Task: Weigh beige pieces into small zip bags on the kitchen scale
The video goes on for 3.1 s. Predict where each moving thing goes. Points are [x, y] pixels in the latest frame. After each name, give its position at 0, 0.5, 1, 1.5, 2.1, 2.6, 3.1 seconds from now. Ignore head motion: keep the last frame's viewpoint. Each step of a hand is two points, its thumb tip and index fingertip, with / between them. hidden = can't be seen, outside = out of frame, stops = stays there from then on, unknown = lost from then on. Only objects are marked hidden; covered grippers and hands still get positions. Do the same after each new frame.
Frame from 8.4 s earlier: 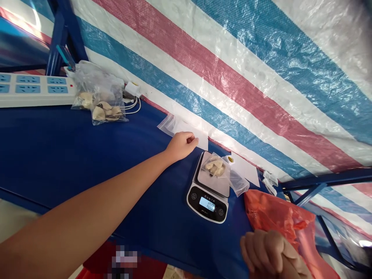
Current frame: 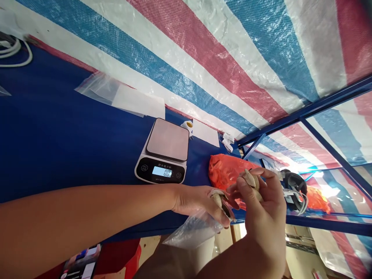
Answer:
small clear zip bag: [196, 228] [197, 228] [197, 229] [194, 234] [196, 233] [200, 237] [204, 234]
handful of beige pieces: [249, 181] [240, 192] [256, 208] [223, 209] [222, 217] [228, 208] [235, 210]
left hand: [231, 230]/[232, 218] [231, 227]/[233, 218] [224, 228]/[235, 220] [225, 235]/[239, 224] [233, 213]/[244, 220] [216, 257]/[234, 234] [211, 262]/[231, 240]
right hand: [239, 180]/[249, 176] [228, 193]/[237, 182] [257, 206]/[272, 199] [254, 209]/[243, 198] [220, 223]/[221, 203] [230, 219]/[228, 205] [242, 218]/[240, 212]

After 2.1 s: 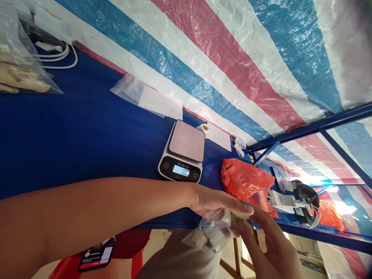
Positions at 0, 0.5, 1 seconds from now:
small clear zip bag: [212, 231] [218, 234] [220, 232]
handful of beige pieces: [238, 219] [244, 211] [250, 214]
left hand: [251, 216]/[259, 225] [235, 255]/[251, 235] [229, 259]/[247, 241]
right hand: [237, 224]/[236, 205] [247, 221]/[243, 208] [259, 221]/[255, 216]

